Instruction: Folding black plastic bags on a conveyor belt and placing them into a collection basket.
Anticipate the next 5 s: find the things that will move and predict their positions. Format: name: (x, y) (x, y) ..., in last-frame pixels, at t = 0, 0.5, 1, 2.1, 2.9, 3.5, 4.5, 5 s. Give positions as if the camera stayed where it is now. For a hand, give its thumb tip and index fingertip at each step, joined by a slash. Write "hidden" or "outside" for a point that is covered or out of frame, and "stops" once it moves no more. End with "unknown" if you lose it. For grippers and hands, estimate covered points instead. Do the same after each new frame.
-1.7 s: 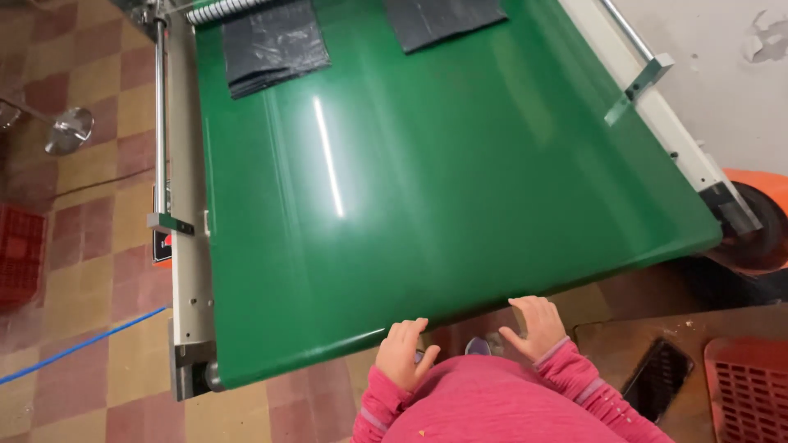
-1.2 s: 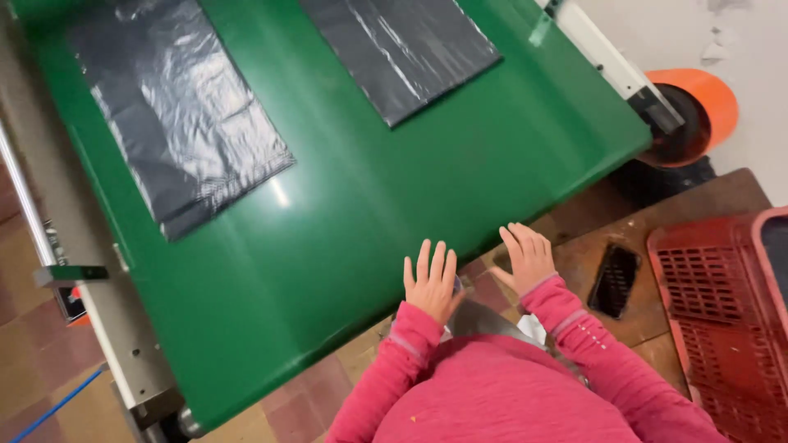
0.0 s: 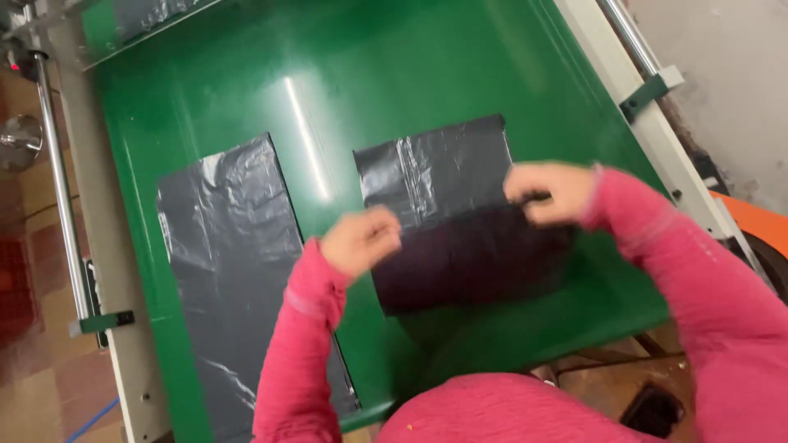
black plastic bag: (456, 221) (454, 198) (446, 202) (471, 295) (469, 321) stops
black plastic bag: (240, 295) (240, 295) (240, 295) (240, 295) (258, 279) (285, 255) (304, 314) (298, 311)
left hand: (396, 241)/(394, 236) (354, 150)/(348, 148) (398, 192)/(426, 190) (450, 281)/(439, 278) (226, 408)/(226, 404) (301, 415)/(284, 381) (209, 281)/(196, 272) (166, 318)/(228, 293)
right hand: (530, 218)/(516, 205) (473, 126)/(477, 111) (473, 151)/(468, 139) (501, 297)/(489, 297) (353, 379)/(370, 337) (365, 383)/(358, 364) (303, 243)/(304, 218) (354, 324)/(346, 325)

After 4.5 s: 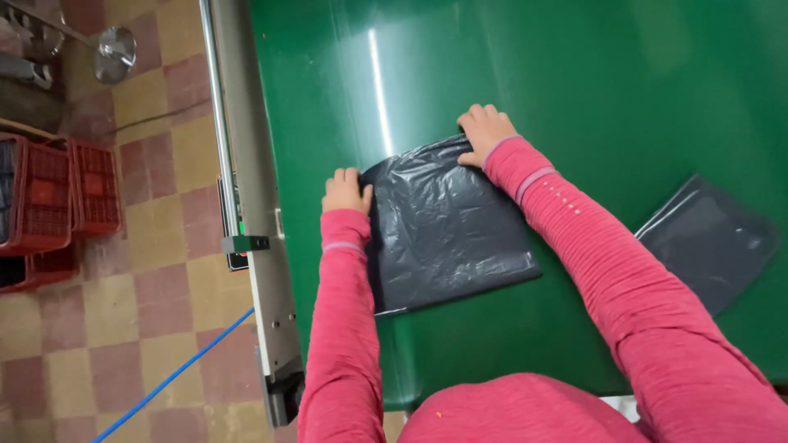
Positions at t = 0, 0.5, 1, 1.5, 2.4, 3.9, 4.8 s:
black plastic bag: (446, 228) (453, 218) (488, 226) (511, 221) (782, 161) outside outside
left hand: (371, 184)/(360, 175) (342, 210)/(387, 196) (449, 286)/(446, 282) (499, 212)/(475, 200) (722, 144)/(688, 114) (692, 362)/(682, 360) (685, 345)/(700, 310)
right hand: (459, 154)/(462, 127) (523, 229)/(518, 227) (467, 282)/(452, 256) (516, 237)/(507, 236) (760, 168)/outside outside outside

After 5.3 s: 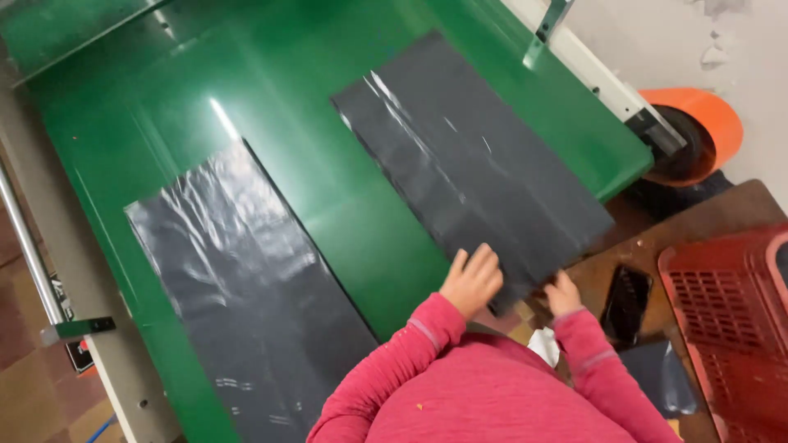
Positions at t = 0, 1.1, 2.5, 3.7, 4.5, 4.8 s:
black plastic bag: (474, 166) (438, 153) (422, 174) (329, 231) stops
black plastic bag: (252, 308) (252, 308) (252, 308) (222, 306) (213, 293) (219, 293)
left hand: (489, 283)/(494, 269) (377, 141)/(356, 128) (389, 189)/(400, 209) outside (119, 310)/(109, 306) (134, 306)/(104, 298)
right hand: (546, 282)/(545, 265) (454, 93)/(456, 65) (442, 225)/(435, 221) (318, 377)/(318, 363) (215, 226)/(225, 227) (208, 229)/(205, 209)

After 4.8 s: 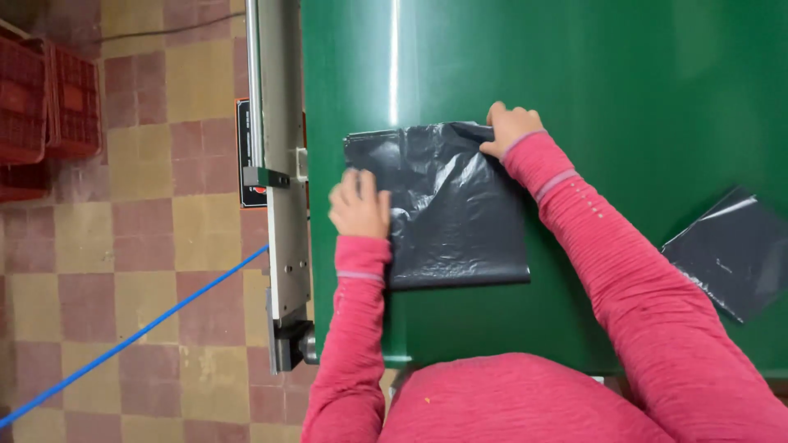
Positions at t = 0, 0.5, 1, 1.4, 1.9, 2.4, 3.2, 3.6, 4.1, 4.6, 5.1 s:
black plastic bag: (443, 207) (451, 211) (477, 239) (513, 246) (675, 304) outside outside outside outside stops
left hand: (391, 191)/(373, 172) (336, 200)/(368, 179) (422, 288)/(414, 286) (468, 220)/(465, 228) (632, 290)/(635, 284) (783, 196)/(756, 189) outside outside outside (660, 414)/(660, 403) (687, 413)/(697, 394)
right hand: (482, 140)/(491, 117) (520, 241)/(513, 236) (456, 309)/(444, 286) (533, 274)/(528, 261) (691, 299)/(720, 293) outside outside outside outside outside outside

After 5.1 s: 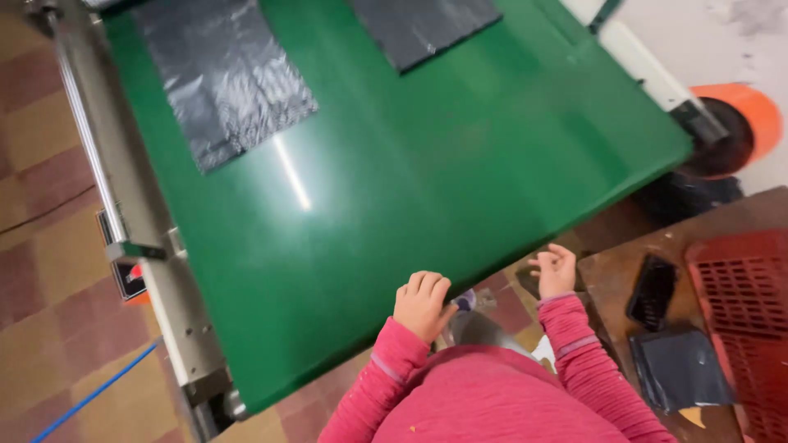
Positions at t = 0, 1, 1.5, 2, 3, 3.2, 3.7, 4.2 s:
black plastic bag: (425, 25) (516, 143) (495, 151) (488, 140) (499, 167) (490, 174) (431, 208) (431, 208)
black plastic bag: (224, 76) (224, 76) (224, 76) (224, 76) (224, 76) (224, 76) (224, 76) (264, 240)
left hand: (455, 305)/(450, 284) (510, 222)/(506, 215) (420, 126)/(407, 124) (452, 139)/(462, 134) (476, 211)/(473, 212) (449, 168)/(453, 183) (464, 196)/(441, 191) (249, 351)/(225, 339)
right hand: (546, 253)/(554, 245) (627, 227)/(644, 204) (540, 95)/(554, 69) (525, 91)/(524, 80) (486, 230)/(476, 214) (505, 206)/(497, 208) (550, 215)/(562, 204) (371, 281)/(370, 274)

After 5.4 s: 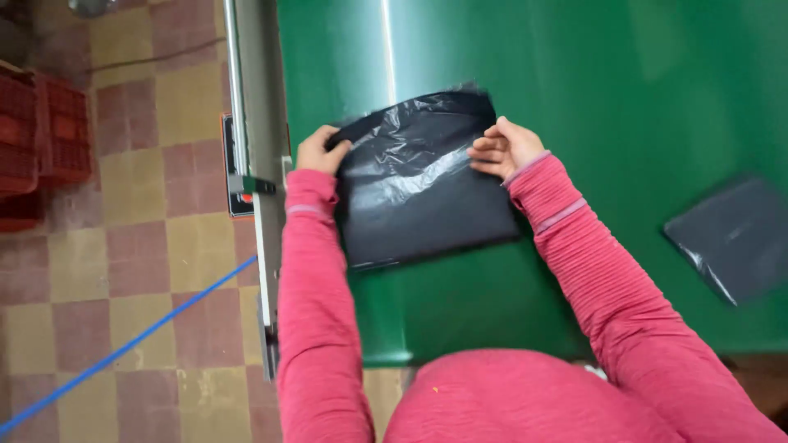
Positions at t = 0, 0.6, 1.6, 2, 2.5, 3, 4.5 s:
black plastic bag: (421, 178) (435, 183) (493, 202) (497, 209) outside outside outside
left hand: (348, 147)/(341, 138) (396, 164)/(385, 153) (454, 205)/(459, 223) (486, 202)/(465, 196) outside outside outside
right hand: (498, 121)/(490, 131) (447, 109)/(446, 96) (495, 248)/(487, 240) (511, 231)/(510, 230) outside outside outside

